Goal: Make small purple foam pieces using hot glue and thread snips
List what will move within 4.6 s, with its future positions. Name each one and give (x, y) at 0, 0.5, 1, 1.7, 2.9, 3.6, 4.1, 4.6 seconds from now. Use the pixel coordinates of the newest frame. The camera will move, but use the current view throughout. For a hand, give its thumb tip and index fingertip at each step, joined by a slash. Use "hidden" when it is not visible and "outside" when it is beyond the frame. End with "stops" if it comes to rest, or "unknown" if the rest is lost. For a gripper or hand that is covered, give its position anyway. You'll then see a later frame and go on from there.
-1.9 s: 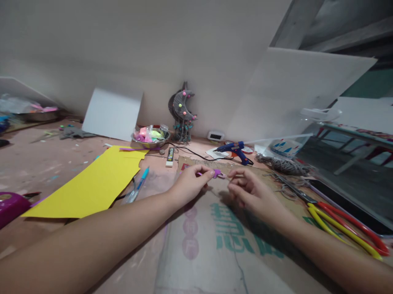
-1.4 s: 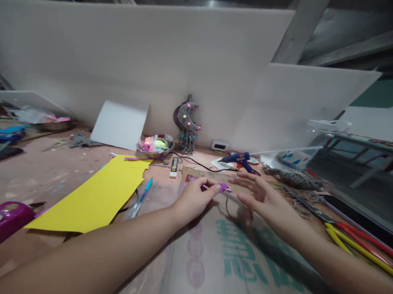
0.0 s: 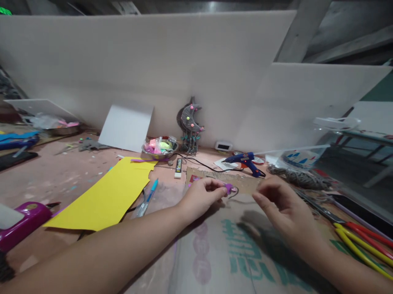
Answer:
small purple foam piece with gray yarn: (228, 188) (231, 190) (233, 190) (233, 199) (232, 206) (236, 203) stops
left hand: (230, 189)/(227, 190) (233, 195)/(228, 195) (231, 201)/(232, 189) (228, 193)/(228, 195) (228, 194)/(228, 195) (231, 202)/(232, 205) (232, 197)/(233, 199) (232, 199)/(232, 203)
right hand: (251, 194)/(254, 193) (235, 193)/(231, 196) (240, 191)/(237, 194) (238, 197)/(238, 204) (236, 202)/(238, 212) (240, 199)/(242, 208) (240, 200)/(240, 208) (239, 199)/(237, 201)

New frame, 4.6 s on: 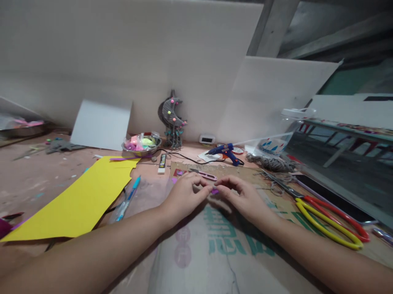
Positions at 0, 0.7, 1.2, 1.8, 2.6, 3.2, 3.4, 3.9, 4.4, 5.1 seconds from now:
small purple foam piece with gray yarn: (214, 191) (215, 189) (215, 188) (212, 185) (225, 177) (231, 174) (256, 159) (217, 184) (215, 186) (214, 193)
left hand: (211, 187)/(212, 191) (211, 189)/(212, 192) (209, 186)/(209, 190) (209, 185)/(209, 188) (209, 188)/(216, 186) (199, 180)/(206, 177) (200, 179)/(204, 176) (204, 176)/(206, 176) (209, 186)/(212, 188) (211, 189)/(214, 194)
right hand: (217, 186)/(216, 188) (218, 184)/(216, 186) (225, 177)/(224, 183) (216, 185)/(215, 189) (227, 174)/(224, 180) (237, 171)/(232, 178) (254, 160)/(246, 164) (220, 181)/(220, 188) (219, 184)/(218, 190) (215, 187)/(215, 191)

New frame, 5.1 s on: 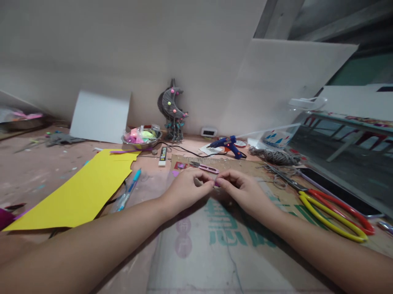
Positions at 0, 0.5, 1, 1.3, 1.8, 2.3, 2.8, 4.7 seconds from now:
small purple foam piece with gray yarn: (216, 185) (216, 184) (216, 181) (213, 186) (211, 179) (209, 176) (208, 175) (206, 173)
blue hot glue gun: (226, 143) (226, 143) (226, 143) (226, 143) (226, 143) (226, 143) (241, 143) hidden
left hand: (212, 182)/(215, 186) (213, 181)/(214, 186) (210, 174)/(214, 176) (213, 181)/(215, 184) (210, 174)/(210, 178) (209, 172)/(208, 176) (208, 171)/(206, 175) (205, 169)/(203, 174)
right hand: (217, 179)/(216, 183) (217, 178)/(217, 184) (217, 179)/(218, 187) (215, 183)/(216, 192) (240, 153)/(244, 154) (223, 150)/(227, 150) (233, 151)/(233, 154) unknown

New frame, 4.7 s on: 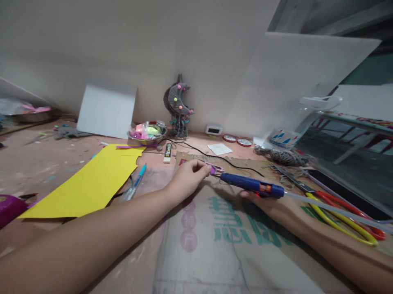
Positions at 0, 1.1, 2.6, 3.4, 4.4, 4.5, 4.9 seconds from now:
small purple foam piece with gray yarn: (212, 171) (212, 170) (212, 170) (216, 176) stops
blue hot glue gun: hidden (259, 178) (235, 142) stops
left hand: (211, 166)/(209, 172) (211, 165)/(209, 172) (212, 166)/(210, 170) (213, 173)/(214, 177) stops

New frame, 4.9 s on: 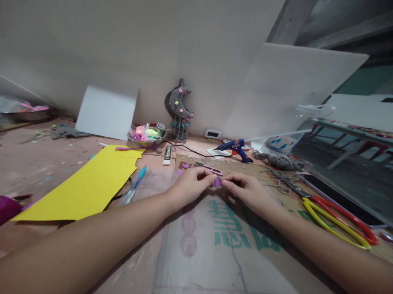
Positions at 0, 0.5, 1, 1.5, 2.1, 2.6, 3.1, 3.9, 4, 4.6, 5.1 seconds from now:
pink thread snips: (211, 169) (211, 169) (211, 169) (211, 169) (211, 169) (211, 169) (211, 169) (211, 169) (211, 169) (209, 167) (238, 156)
left hand: (215, 176)/(217, 183) (218, 185)/(220, 185) (218, 178)/(218, 184) (217, 178)/(216, 185) (217, 177)/(220, 184) (219, 181)/(220, 185) (216, 180)/(216, 186) (217, 179)/(217, 184) (216, 179)/(217, 185) (215, 177)/(215, 184) (214, 174)/(214, 182)
right hand: (221, 181)/(220, 187) (223, 177)/(223, 184) (223, 178)/(223, 183) (222, 183)/(218, 179) (224, 179)/(224, 184) (223, 179)/(222, 183) (229, 173)/(226, 169) (225, 178)/(221, 187) (232, 169)/(225, 172) (210, 170)/(207, 168) (233, 159)/(230, 157)

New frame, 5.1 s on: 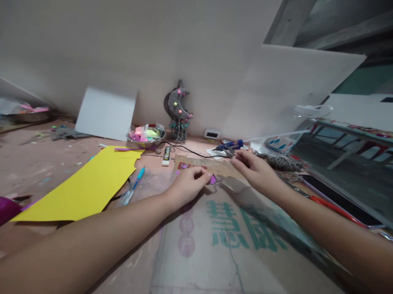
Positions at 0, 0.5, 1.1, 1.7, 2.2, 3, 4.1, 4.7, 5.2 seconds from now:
pink thread snips: (235, 157) (226, 184) (226, 185) (235, 175) (238, 186) stops
right hand: (231, 159)/(228, 158) (229, 190)/(224, 192) (229, 191)/(221, 185) (236, 180)/(229, 176) (225, 184)/(225, 185) (224, 180)/(221, 190) (256, 153)/(249, 150) (220, 183)/(218, 187) (228, 174)/(226, 182)

